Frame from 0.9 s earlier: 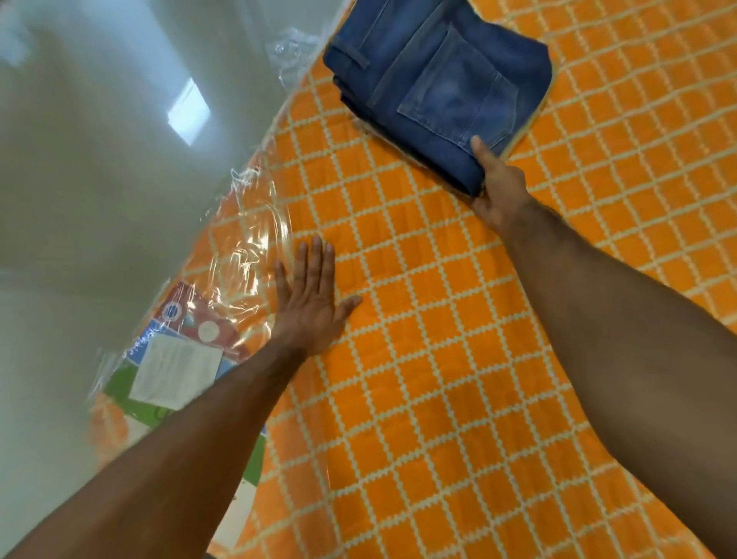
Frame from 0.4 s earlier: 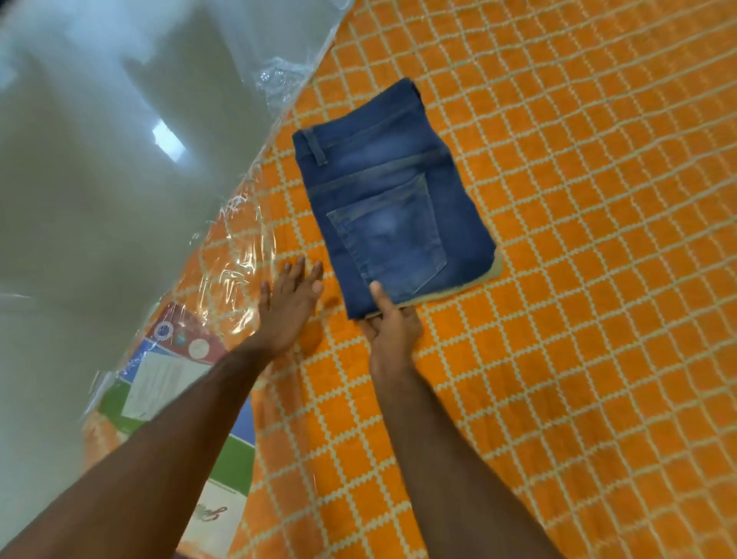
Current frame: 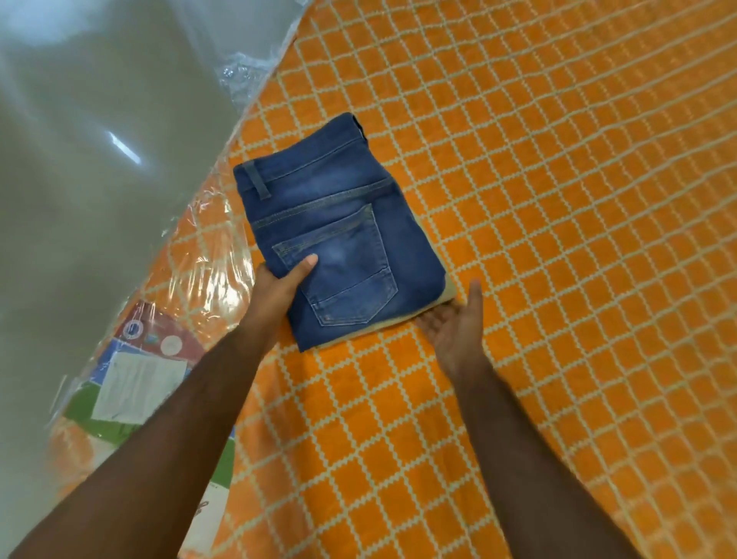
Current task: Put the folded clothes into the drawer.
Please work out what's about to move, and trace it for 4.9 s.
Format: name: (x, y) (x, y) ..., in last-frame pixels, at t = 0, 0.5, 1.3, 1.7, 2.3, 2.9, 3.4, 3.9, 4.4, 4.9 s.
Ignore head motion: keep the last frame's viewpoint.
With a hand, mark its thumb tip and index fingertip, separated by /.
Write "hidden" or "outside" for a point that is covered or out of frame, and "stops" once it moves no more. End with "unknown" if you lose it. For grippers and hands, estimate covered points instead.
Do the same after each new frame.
stack of folded trousers with blue jeans on top: (337, 234) (336, 264) outside hidden outside outside outside stops
left hand: (315, 259)/(304, 246) (318, 285)/(311, 270) unknown
right hand: (471, 279)/(432, 288) (369, 240)/(368, 249) unknown

